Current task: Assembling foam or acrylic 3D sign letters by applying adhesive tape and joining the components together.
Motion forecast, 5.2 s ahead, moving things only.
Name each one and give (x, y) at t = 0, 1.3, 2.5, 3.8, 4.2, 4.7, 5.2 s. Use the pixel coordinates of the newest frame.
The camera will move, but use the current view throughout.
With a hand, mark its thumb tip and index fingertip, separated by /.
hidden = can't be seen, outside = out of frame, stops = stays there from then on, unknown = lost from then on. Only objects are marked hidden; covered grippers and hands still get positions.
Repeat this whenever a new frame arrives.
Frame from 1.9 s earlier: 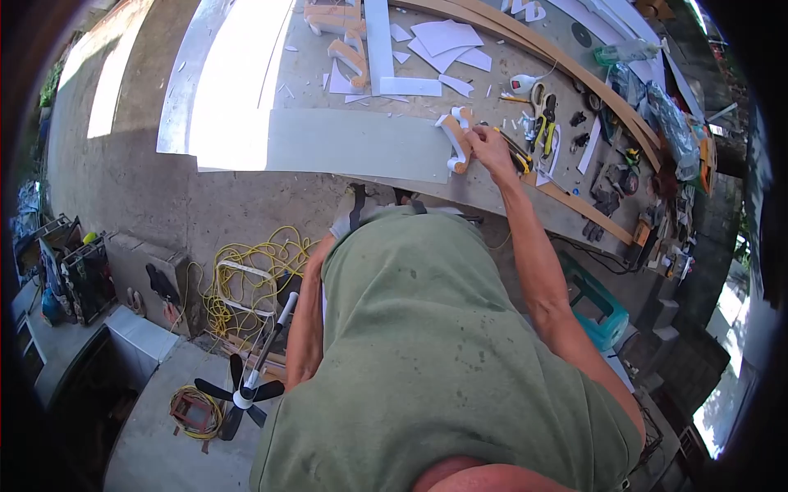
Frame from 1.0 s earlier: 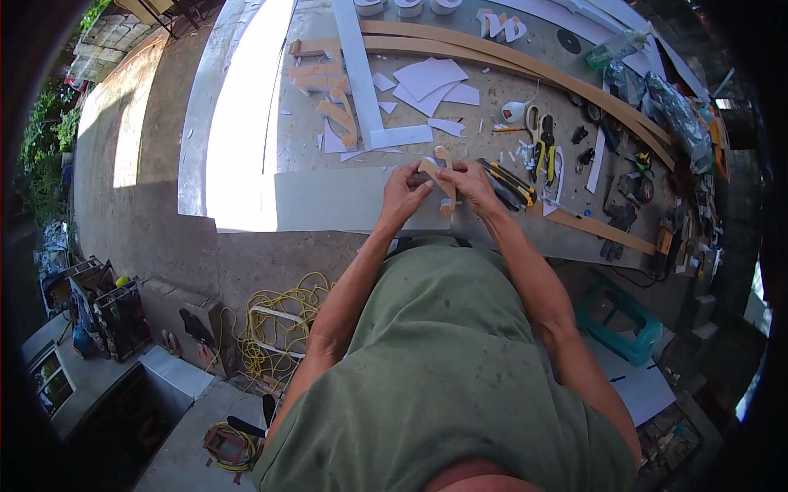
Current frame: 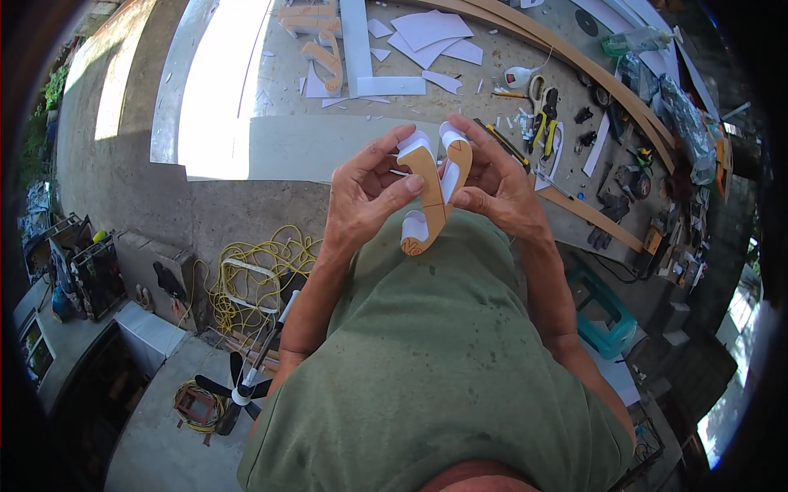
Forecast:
tan and white 3D letter: (435, 191) (444, 206) (454, 198) (450, 213) (441, 195) (440, 183) (369, 128)
left hand: (419, 180)/(408, 128) (431, 209)/(418, 143) (449, 212)/(428, 139) (414, 194)/(424, 167) (426, 206)/(404, 123) (446, 198)/(432, 159) (340, 130)/(371, 107)
right hand: (452, 199)/(453, 121) (468, 229)/(460, 146) (478, 206)/(474, 132) (476, 223)/(463, 146) (463, 195)/(458, 131) (456, 165)/(452, 121) (462, 149)/(442, 131)

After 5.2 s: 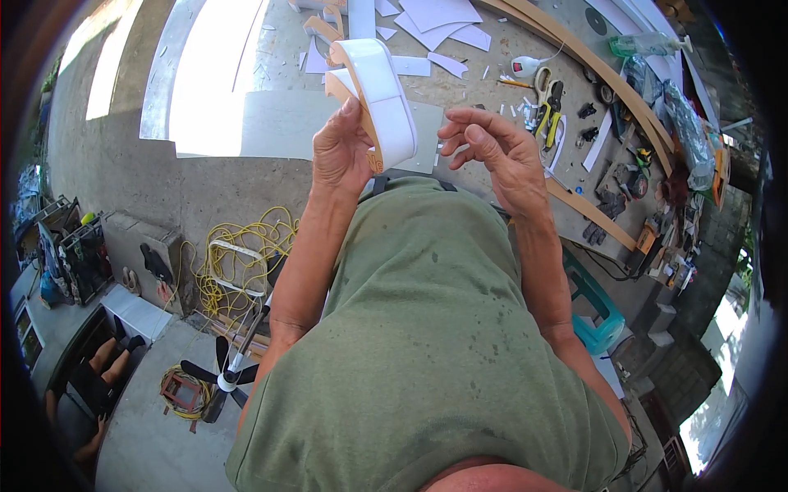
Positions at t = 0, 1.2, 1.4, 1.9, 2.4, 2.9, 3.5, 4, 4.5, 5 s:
tan and white 3D letter: (373, 103) (389, 80) (389, 81) (392, 78) (406, 98) (442, 108) (470, 92) (467, 88) (469, 92) (467, 97)
left hand: (342, 103)/(375, 82) (400, 100)/(389, 77) (398, 100)/(390, 78) unknown
right hand: (472, 130)/(450, 111) (418, 130)/(436, 94) (424, 131)/(440, 97) (428, 129)/(444, 113) (457, 100)/(435, 100) (459, 107)/(440, 102) (488, 102)/(476, 78) (490, 100)/(471, 80) (494, 99)/(471, 84) (492, 104)/(470, 87)

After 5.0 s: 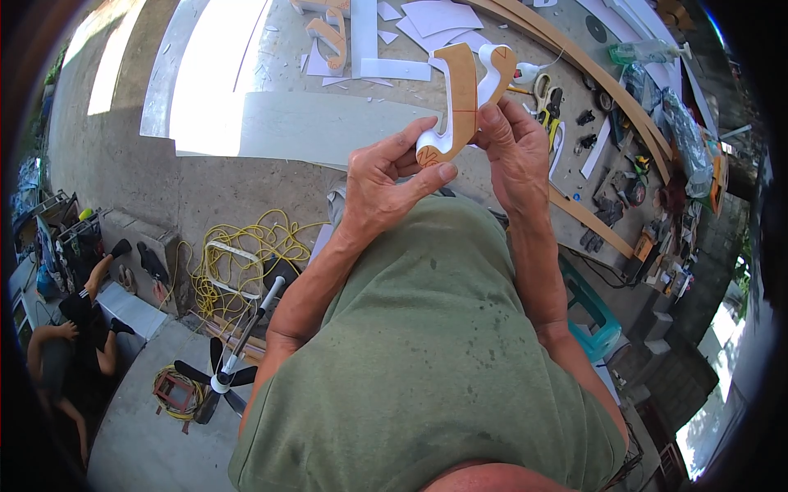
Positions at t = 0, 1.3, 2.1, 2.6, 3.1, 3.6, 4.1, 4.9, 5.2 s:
tan and white 3D letter: (467, 101) (471, 97) (451, 110) (436, 120) (422, 132) (424, 127) (455, 88) stops
left hand: (448, 171)/(432, 122) (446, 172)/(429, 116) (453, 124)/(439, 95) (434, 128)/(434, 110) (395, 133)/(425, 128) (403, 119)/(430, 121) (448, 82)/(445, 76) (463, 81)/(448, 78) (465, 87)/(447, 80)
right hand: (491, 108)/(469, 92) (495, 112)/(474, 91) (468, 129)/(458, 101) (468, 129)/(452, 105) (477, 104)/(445, 87) (476, 100)/(449, 88) (462, 135)/(437, 121) (482, 121)/(462, 113) (479, 121)/(460, 110)

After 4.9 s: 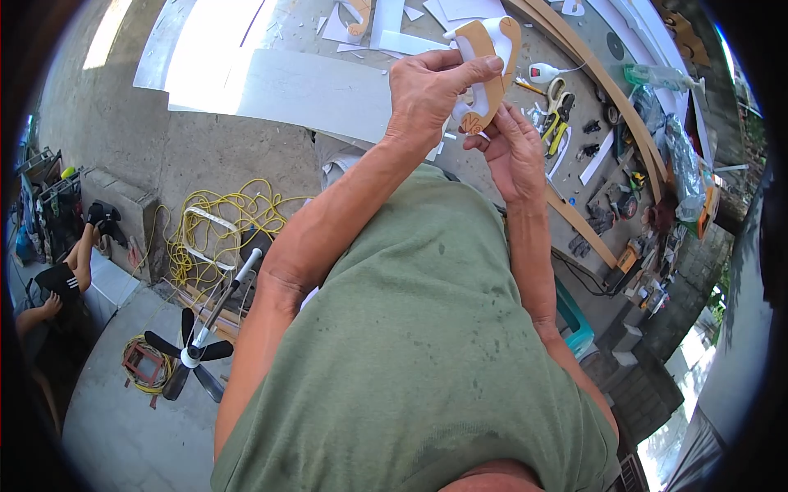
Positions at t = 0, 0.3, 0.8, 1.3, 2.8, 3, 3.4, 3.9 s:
tan and white 3D letter: (488, 74) (488, 77) (508, 86) (494, 84) (480, 89) (480, 87) (482, 87) (477, 93)
left hand: (500, 67)/(478, 62) (501, 73)/(477, 64) (500, 89)/(470, 42) (489, 81)/(458, 37) (483, 87)/(458, 43) (483, 87)/(459, 41) (484, 89)/(460, 39) (485, 91)/(428, 35)
right hand: (505, 111)/(484, 99) (505, 110)/(483, 96) (513, 124)/(499, 97) (495, 134)/(493, 101) (481, 129)/(483, 108) stops

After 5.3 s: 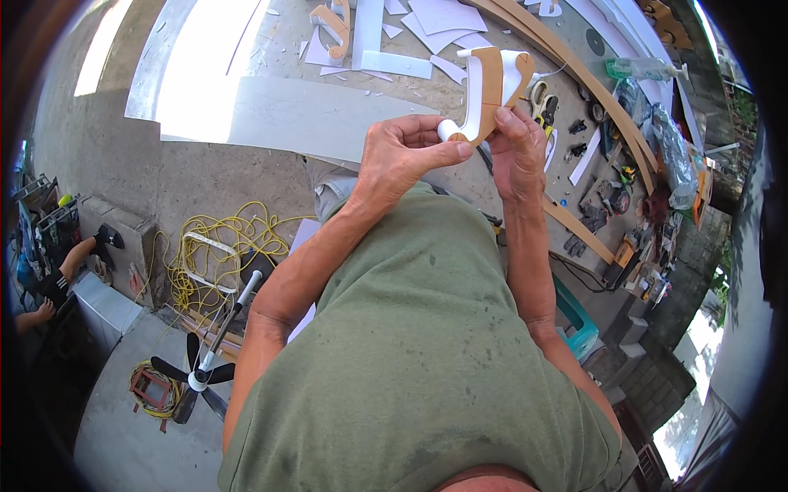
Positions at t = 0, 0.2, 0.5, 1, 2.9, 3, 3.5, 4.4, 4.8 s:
tan and white 3D letter: (490, 92) (504, 79) (515, 73) (511, 78) (446, 86) (436, 83) (448, 122) stops
flat white letter cutout: hidden hidden hidden hidden hidden hidden (381, 84) (388, 124) (415, 149)
left hand: (465, 154)/(449, 130) (455, 134)/(447, 116) (424, 96)/(435, 99) (443, 115)/(431, 83) (406, 128)/(409, 103) (401, 126)/(403, 103) (347, 94)/(344, 88) (355, 88)/(351, 78) (390, 98)/(391, 85)
right hand: (505, 110)/(487, 95) (502, 97)/(484, 87) (485, 79)/(470, 81) (490, 69)/(466, 76) (451, 90)/(423, 94) (438, 89)/(416, 97) (431, 131)/(436, 145) (481, 158)/(491, 144) (498, 140)/(496, 138)

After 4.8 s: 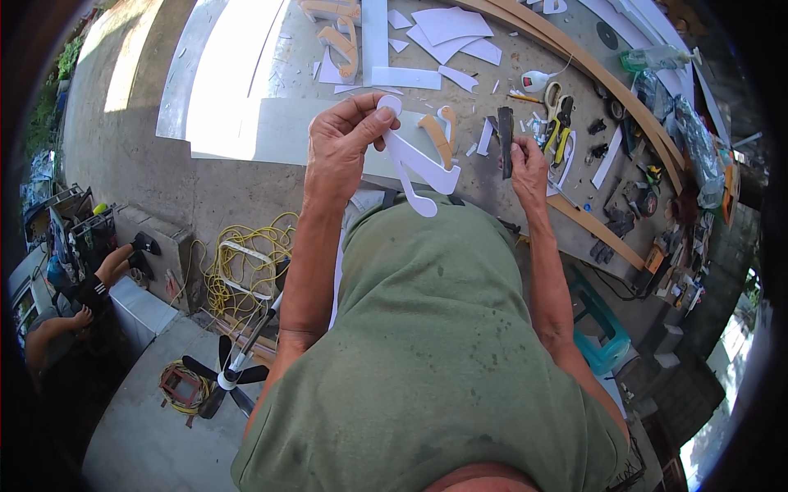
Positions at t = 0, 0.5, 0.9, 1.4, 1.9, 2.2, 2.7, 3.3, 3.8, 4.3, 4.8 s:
flat white letter cutout: (416, 160) (448, 184) (470, 183) (472, 187) (460, 181) stops
dark gray sanding stick: (506, 141) (474, 122) (450, 125) (455, 132) (456, 140) (457, 141) (454, 144) (453, 149) (458, 128) (463, 141) (453, 129)
left hand: (387, 113)/(390, 100) (419, 124)/(429, 113) (430, 133)/(434, 120) (444, 142)/(442, 129) (440, 137)/(436, 124) (444, 140)/(441, 128) (445, 143)/(441, 131) (439, 136)/(436, 125) (448, 136)/(428, 99) stops
right hand: (513, 145)/(511, 143) (481, 130)/(468, 95) (455, 145)/(449, 108) (459, 152)/(453, 120) (457, 155)/(452, 124) (459, 159)/(455, 126) (459, 160)/(454, 130) (458, 163)/(453, 132) (465, 145)/(458, 114) (466, 159)/(458, 129) (461, 150)/(452, 120)

